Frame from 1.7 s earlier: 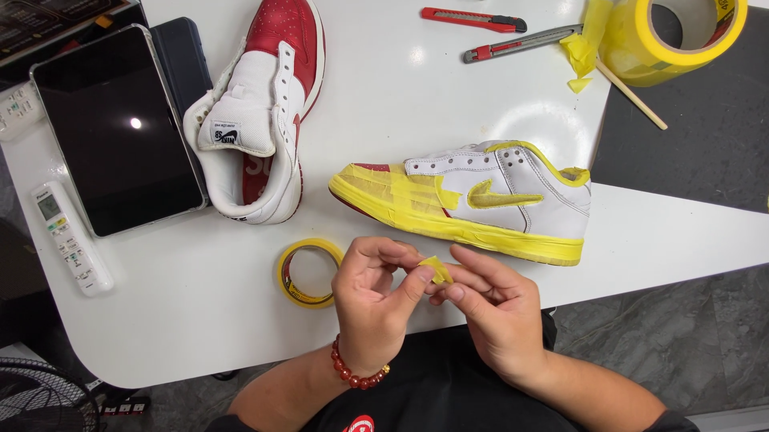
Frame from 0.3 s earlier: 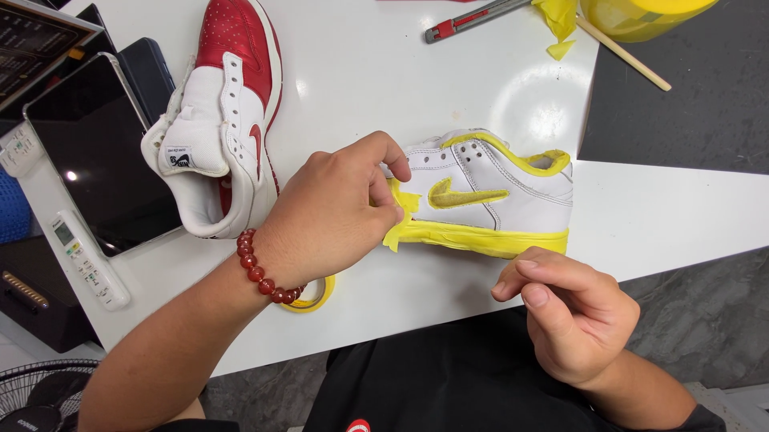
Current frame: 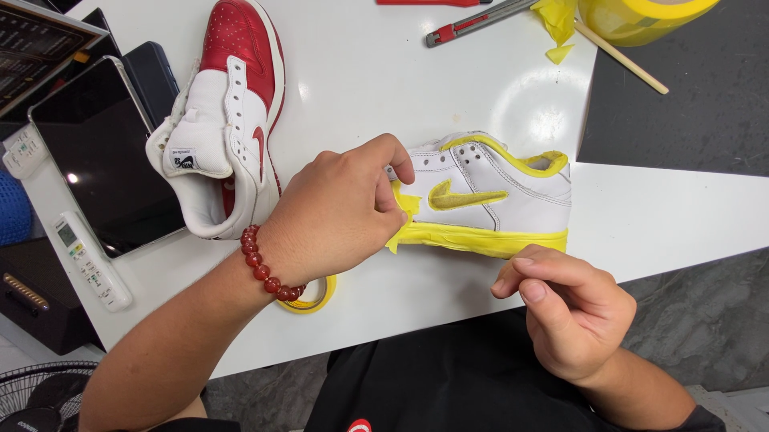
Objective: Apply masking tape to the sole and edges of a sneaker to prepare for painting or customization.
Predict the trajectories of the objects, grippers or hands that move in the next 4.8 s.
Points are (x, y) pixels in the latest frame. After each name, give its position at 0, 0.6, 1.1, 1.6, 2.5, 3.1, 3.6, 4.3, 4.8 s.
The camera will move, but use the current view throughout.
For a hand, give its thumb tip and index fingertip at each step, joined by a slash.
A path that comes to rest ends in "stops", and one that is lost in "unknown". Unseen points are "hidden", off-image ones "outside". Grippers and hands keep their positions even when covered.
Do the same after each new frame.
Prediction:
small piece of yellow masking tape: (396, 234) (410, 220) (422, 256) (405, 301) (410, 277) (417, 286) (408, 249) (410, 221) (410, 222)
left hand: (388, 212)/(398, 183) (401, 216)/(411, 186) (412, 269)/(399, 239) (407, 301)/(369, 265) (395, 286)/(371, 268) (396, 292)/(362, 276) (388, 250)/(363, 240) (395, 222)/(386, 214) (401, 228)/(395, 211)
right hand: (532, 285)/(525, 264) (501, 285)/(496, 260) (446, 269)/(443, 246) (433, 309)/(424, 278) (433, 290)/(432, 256) (418, 299)/(416, 298) (437, 261)/(427, 216) (430, 229)/(413, 198) (423, 236)/(410, 202)

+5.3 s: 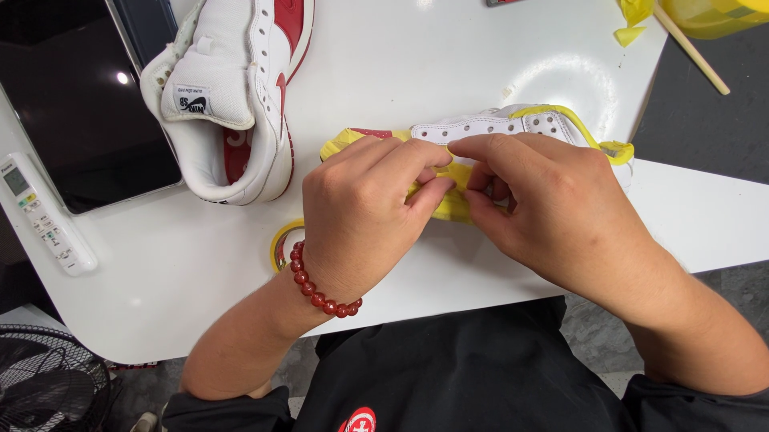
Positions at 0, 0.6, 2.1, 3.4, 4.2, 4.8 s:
white and red sneaker masked with yellow tape: (471, 142) (471, 142) (481, 164) (467, 168) stops
left hand: (443, 179)/(442, 161) (440, 177)/(433, 163) (460, 198)/(444, 156) (415, 169)/(418, 109) (432, 172)/(434, 111) (432, 185)/(431, 156)
right hand: (465, 196)/(453, 145) (467, 200)/(457, 153) (497, 190)/(523, 152) (460, 231)/(466, 203) (481, 221)/(483, 189) (473, 207)/(484, 189)

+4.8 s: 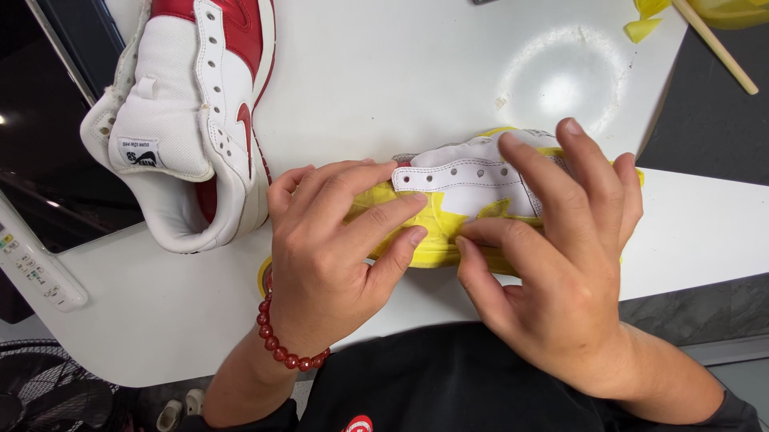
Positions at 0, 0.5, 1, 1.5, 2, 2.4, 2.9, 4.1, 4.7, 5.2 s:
white and red sneaker masked with yellow tape: (464, 200) (464, 224) (471, 225) (484, 223) (483, 220) (476, 216) (478, 216) (472, 216) (475, 219) (471, 222)
small piece of yellow masking tape: (442, 228) (447, 259) (453, 260) (464, 281) (464, 268) (462, 263) (458, 265) (458, 265) (451, 272) (455, 271)
left hand: (419, 229)/(416, 199) (419, 283)/(423, 243) (428, 276)/(425, 254) (446, 288)/(443, 279) (445, 261)/(440, 257) (442, 260)/(437, 248) (438, 267)/(440, 240) (437, 266)/(441, 225) (428, 257)/(423, 221) (434, 262)/(426, 224)
right hand: (466, 247)/(477, 232) (476, 266)/(486, 251) (476, 269)/(488, 252) (483, 284)/(485, 248) (481, 279)/(493, 258) (481, 266)/(493, 248) (476, 272)/(486, 262) (476, 276)/(487, 260) (481, 297)/(485, 274) (470, 299)/(482, 276)

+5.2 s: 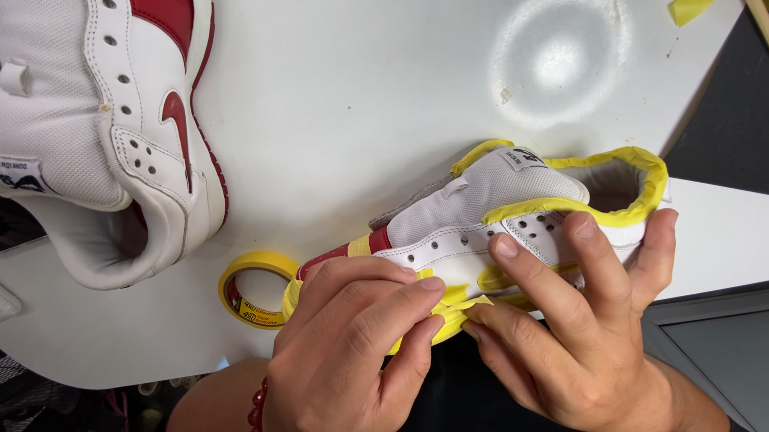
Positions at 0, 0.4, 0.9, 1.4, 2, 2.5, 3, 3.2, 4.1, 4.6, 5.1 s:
small piece of yellow masking tape: (459, 310) (461, 315) (465, 321) (469, 323) (452, 327) (454, 328) (454, 323) (458, 322) (441, 313) stops
left hand: (436, 309)/(429, 282) (432, 314)/(422, 285) (434, 323)/(426, 290) (441, 325)/(437, 292) (425, 331)/(438, 285) (422, 325)/(441, 276) (424, 310)/(460, 265) (425, 313)/(462, 258) (439, 348)/(424, 322) (429, 337)/(414, 321) (438, 343)/(423, 299)
right hand: (471, 326)/(487, 303) (475, 337)/(480, 315) (475, 337)/(487, 318) (475, 338)/(482, 325) (477, 329)/(488, 297) (474, 327)/(493, 303) (472, 316)/(500, 292) (481, 318)/(505, 292) (463, 337)/(448, 319) (453, 354)/(448, 311) (449, 365)/(450, 311)

